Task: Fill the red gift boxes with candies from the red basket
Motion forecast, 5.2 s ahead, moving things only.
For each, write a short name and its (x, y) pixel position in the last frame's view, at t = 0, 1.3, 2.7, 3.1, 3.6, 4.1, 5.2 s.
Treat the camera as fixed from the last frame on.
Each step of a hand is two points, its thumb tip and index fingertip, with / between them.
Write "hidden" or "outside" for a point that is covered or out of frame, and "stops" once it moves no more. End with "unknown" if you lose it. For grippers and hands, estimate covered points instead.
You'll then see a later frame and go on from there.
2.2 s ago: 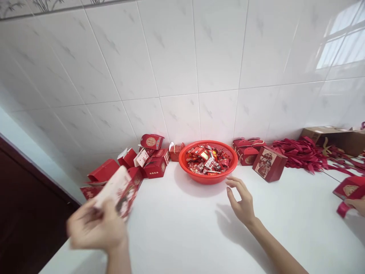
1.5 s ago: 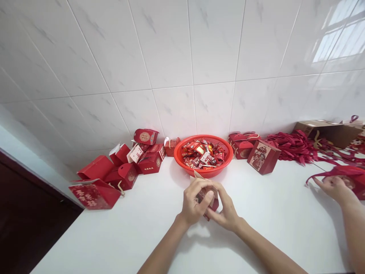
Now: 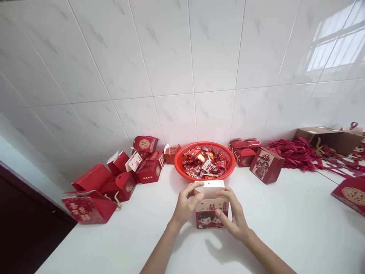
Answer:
left hand: (202, 193)/(204, 185) (195, 169)/(196, 171) (199, 176)/(196, 172) (200, 161)/(198, 163) (200, 157)/(202, 157) (198, 161)/(204, 161) (203, 166)/(207, 167)
right hand: (218, 208)/(217, 196) (232, 199)/(227, 183) (230, 195)/(226, 184) (232, 191)/(226, 184) (232, 187)/(226, 183) (232, 187)/(226, 184) (242, 177)/(240, 179)

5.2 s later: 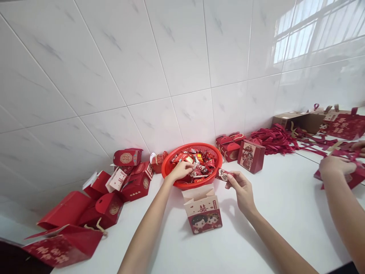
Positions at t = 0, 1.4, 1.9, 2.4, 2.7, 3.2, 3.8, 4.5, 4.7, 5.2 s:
dark red candy packet with white emblem: (223, 175) (221, 183) stops
left hand: (192, 170)/(197, 170) (196, 174)/(197, 174) (200, 173)/(199, 175) (197, 176)/(199, 177) (202, 177)/(196, 176) (200, 180)/(197, 178) (200, 175)/(196, 175) (199, 164)/(195, 166) (199, 167)/(194, 169) (196, 162)/(193, 164)
right hand: (228, 174)/(227, 176) (220, 182)/(219, 181) (218, 183)/(218, 182) (218, 184)/(218, 183) (218, 184)/(218, 183) (218, 183)/(219, 182) (219, 184)/(219, 182) (219, 182)/(220, 180) stops

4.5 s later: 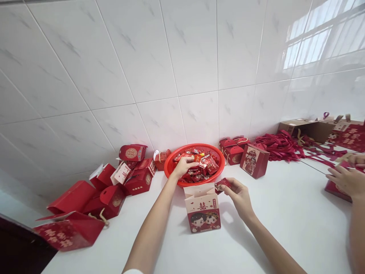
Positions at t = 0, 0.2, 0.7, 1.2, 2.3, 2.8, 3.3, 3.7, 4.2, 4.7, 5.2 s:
dark red candy packet with white emblem: (221, 185) (222, 183) (222, 184) (217, 178) (211, 179) (208, 184) (210, 181) (218, 178) (219, 178) (219, 180) (210, 187)
red candy packet with white label: hidden hidden hidden hidden (200, 169) (201, 167) (202, 171) (210, 167) (210, 168) (210, 172) hidden
orange-red wrapped candy: hidden hidden hidden hidden hidden (194, 178) (195, 178) (188, 174) hidden hidden hidden
left hand: (201, 164)/(197, 167) (201, 168)/(196, 169) (199, 162)/(196, 165) (199, 157)/(196, 162) (200, 166)/(196, 171) (200, 170)/(191, 175) (201, 172)/(192, 177) (186, 176)/(177, 182) (194, 195)/(197, 200) (196, 192)/(197, 187) (204, 201)/(200, 184)
right hand: (221, 184)/(221, 181) (222, 184)/(223, 179) (223, 183)/(222, 181) (218, 172)/(216, 171) (214, 174)/(210, 171) (208, 179)/(205, 178) (211, 176)/(209, 175) (220, 170)/(217, 167) (221, 171)/(218, 166) (223, 174)/(220, 170) (213, 183)/(208, 180)

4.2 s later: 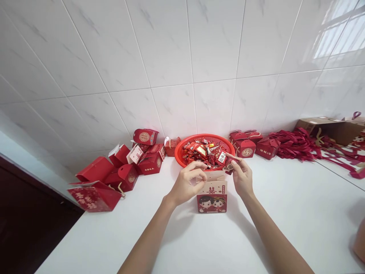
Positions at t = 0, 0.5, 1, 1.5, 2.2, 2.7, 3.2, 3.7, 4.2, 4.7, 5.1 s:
dark red candy packet with white emblem: (229, 167) (230, 168) (220, 173) hidden hidden hidden hidden hidden hidden hidden hidden
left hand: (204, 179)/(207, 183) (205, 177)/(206, 173) (212, 185)/(209, 170) (214, 189)/(212, 175) (194, 161)/(192, 159) (195, 158)/(196, 156) (195, 142)/(197, 146) (196, 152)/(198, 147) (198, 172)/(203, 165) unknown
right hand: (232, 160)/(228, 156) (235, 162)/(231, 159) (224, 170)/(220, 167) (228, 163)/(225, 162) (230, 161)/(225, 165) (228, 162)/(225, 168) (226, 163)/(224, 168) stops

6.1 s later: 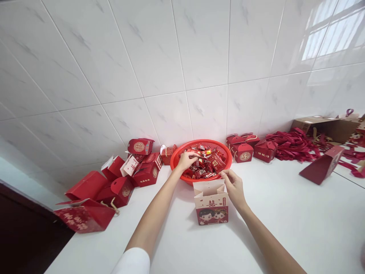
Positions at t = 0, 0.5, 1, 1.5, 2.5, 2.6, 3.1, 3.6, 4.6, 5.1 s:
red and cream gift box with cartoon couple: (211, 205) (211, 205) (211, 205) (211, 206) (208, 205) (207, 204) (265, 164) (269, 163) stops
red floral gift box with gold characters: (85, 216) (85, 216) (85, 216) (85, 216) (85, 216) (85, 216) (85, 216) (85, 216) (86, 218) (181, 213)
left hand: (197, 158)/(200, 158) (196, 158)/(200, 159) (196, 157)/(195, 149) (201, 187)/(204, 180) (199, 192)/(204, 190) (199, 193)/(204, 192) (208, 202)/(212, 204) (210, 204)/(214, 205) (86, 211)/(81, 212) (159, 197)/(163, 193)
right hand: (222, 171)/(220, 177) (221, 172)/(220, 177) (225, 170)/(222, 174) (225, 171)/(222, 174) (212, 186)/(213, 194) (213, 187)/(215, 196) (275, 155)/(272, 161) (257, 166)/(263, 158) (214, 205)/(208, 207) (206, 218)/(203, 204)

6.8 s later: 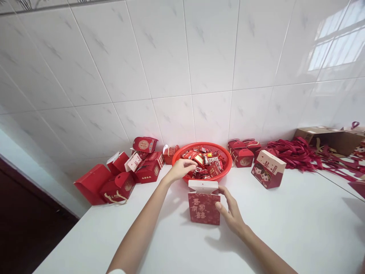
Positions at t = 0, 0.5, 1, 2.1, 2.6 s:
red and white candy packet: hidden hidden (205, 162) (204, 163) (216, 164)
left hand: (197, 168)/(199, 167) (207, 183)/(210, 175) (205, 165)/(203, 166) (209, 165)/(207, 165) (216, 161)/(218, 164)
right hand: (217, 201)/(213, 188) (220, 197)/(216, 186) (221, 194)/(217, 186) (225, 190)/(220, 183) (227, 183)/(221, 181)

